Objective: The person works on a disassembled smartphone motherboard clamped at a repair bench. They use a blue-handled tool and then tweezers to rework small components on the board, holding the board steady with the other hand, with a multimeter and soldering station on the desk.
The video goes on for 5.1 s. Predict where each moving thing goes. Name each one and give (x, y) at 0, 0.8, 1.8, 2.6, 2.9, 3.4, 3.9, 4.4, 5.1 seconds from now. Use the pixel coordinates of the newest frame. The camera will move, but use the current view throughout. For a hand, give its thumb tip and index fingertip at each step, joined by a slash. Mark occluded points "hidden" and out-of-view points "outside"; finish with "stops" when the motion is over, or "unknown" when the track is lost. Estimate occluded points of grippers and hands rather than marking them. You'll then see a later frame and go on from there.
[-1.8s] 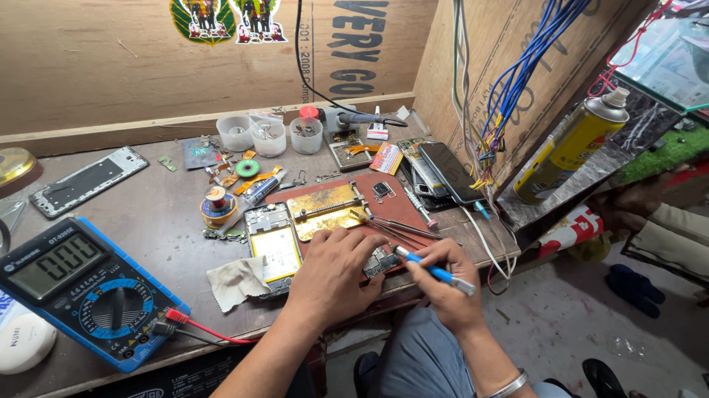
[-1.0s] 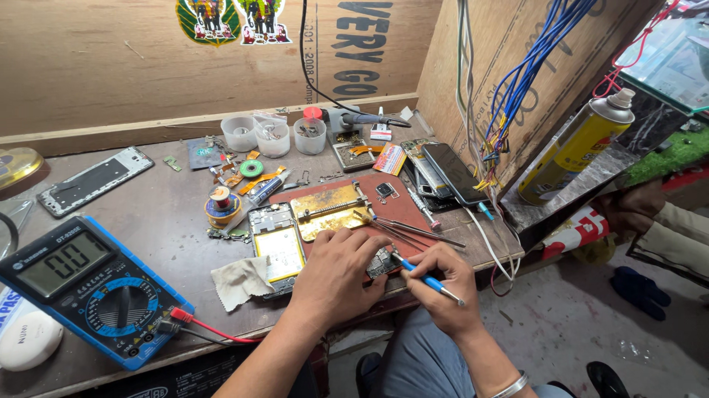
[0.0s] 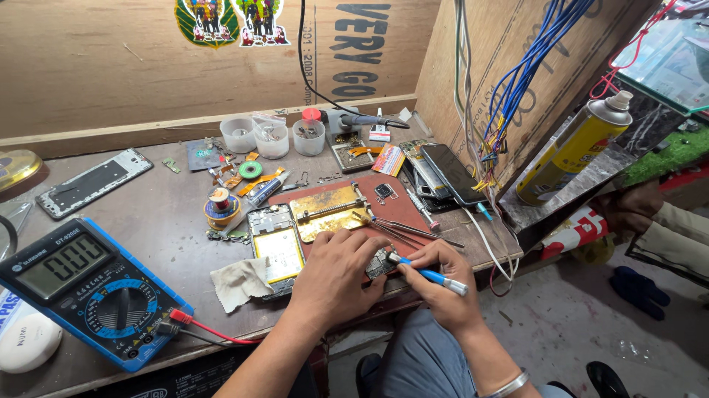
left hand: (382, 282)/(384, 241) (381, 282)/(384, 242) (368, 284)/(369, 247) (380, 284)/(382, 246) (382, 282)/(384, 242) stops

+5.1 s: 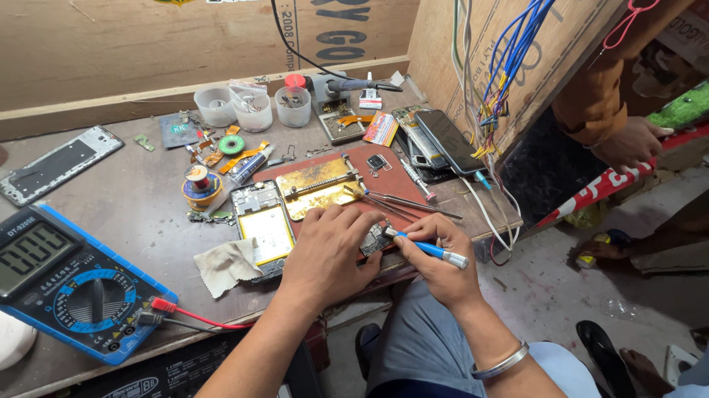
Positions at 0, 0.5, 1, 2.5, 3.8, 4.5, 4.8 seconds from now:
blue-handled craft knife: (428, 248) (436, 253) (430, 249) (469, 230) (441, 240) stops
left hand: (375, 256)/(378, 213) (376, 256)/(379, 214) (376, 256)/(380, 213) (376, 257)/(381, 199) (375, 258)/(381, 201) (374, 258)/(379, 195) (377, 257)/(377, 189)
right hand: (403, 241)/(414, 243) (402, 246)/(414, 249) (405, 245)/(414, 245) (481, 221)/(460, 229) (407, 250)/(405, 219) stops

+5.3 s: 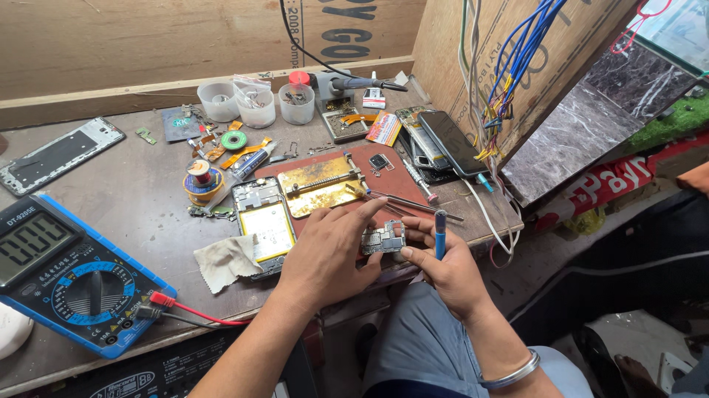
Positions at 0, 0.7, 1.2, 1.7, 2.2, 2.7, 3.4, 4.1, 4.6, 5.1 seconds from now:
blue-handled craft knife: (440, 242) (441, 242) (441, 242) (441, 242) (441, 242) (441, 242) (443, 244) (446, 242) (462, 227) (429, 189)
right hand: (405, 251)/(402, 221) (406, 250)/(403, 220) (407, 250)/(404, 220) (408, 250)/(403, 219) (408, 249)/(403, 220) (408, 249)/(405, 218) (410, 253)/(409, 215) (414, 252)/(414, 215) (461, 236)/(450, 207) (431, 197)/(424, 175)

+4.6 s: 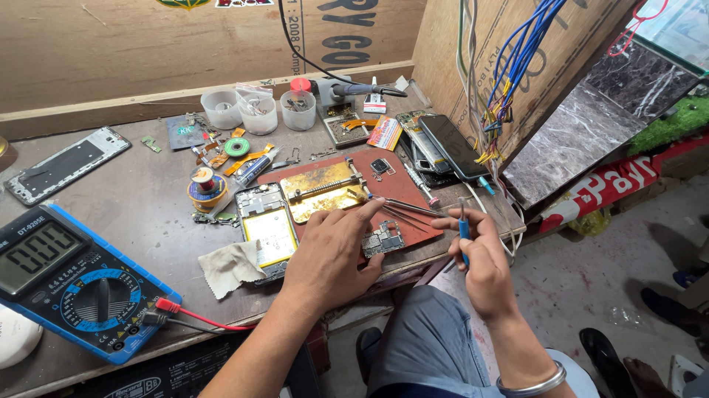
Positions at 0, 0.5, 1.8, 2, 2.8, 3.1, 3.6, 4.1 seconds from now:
blue-handled craft knife: (464, 231) (431, 194) (635, 154) outside hidden hidden (462, 262) (417, 240)
left hand: (380, 261)/(378, 195) (381, 263)/(381, 197) (383, 259)/(384, 219) (383, 243)/(385, 211) (373, 231)/(381, 213) (380, 253)/(377, 218) (382, 255)/(378, 213) (374, 257)/(378, 213)
right hand: (463, 240)/(452, 211) (432, 202)/(426, 180) (560, 123)/(552, 103) outside (367, 165)/(356, 186) (372, 202)/(354, 227) (448, 250)/(427, 244) (401, 227)/(406, 218)

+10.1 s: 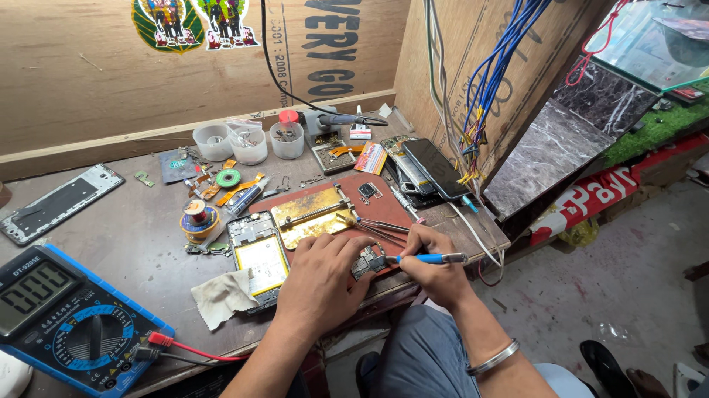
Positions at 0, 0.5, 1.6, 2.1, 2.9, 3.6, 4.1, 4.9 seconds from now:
blue-handled craft knife: (429, 259) (426, 255) (424, 255) (426, 259) (421, 264) (416, 268) (415, 268) (409, 272)
right hand: (405, 260)/(414, 260) (396, 258)/(408, 258) (397, 259)/(408, 258) (402, 262)/(411, 259) (394, 266)/(400, 261) (391, 268)/(401, 264) (394, 267)/(402, 262) (388, 275)/(392, 268)

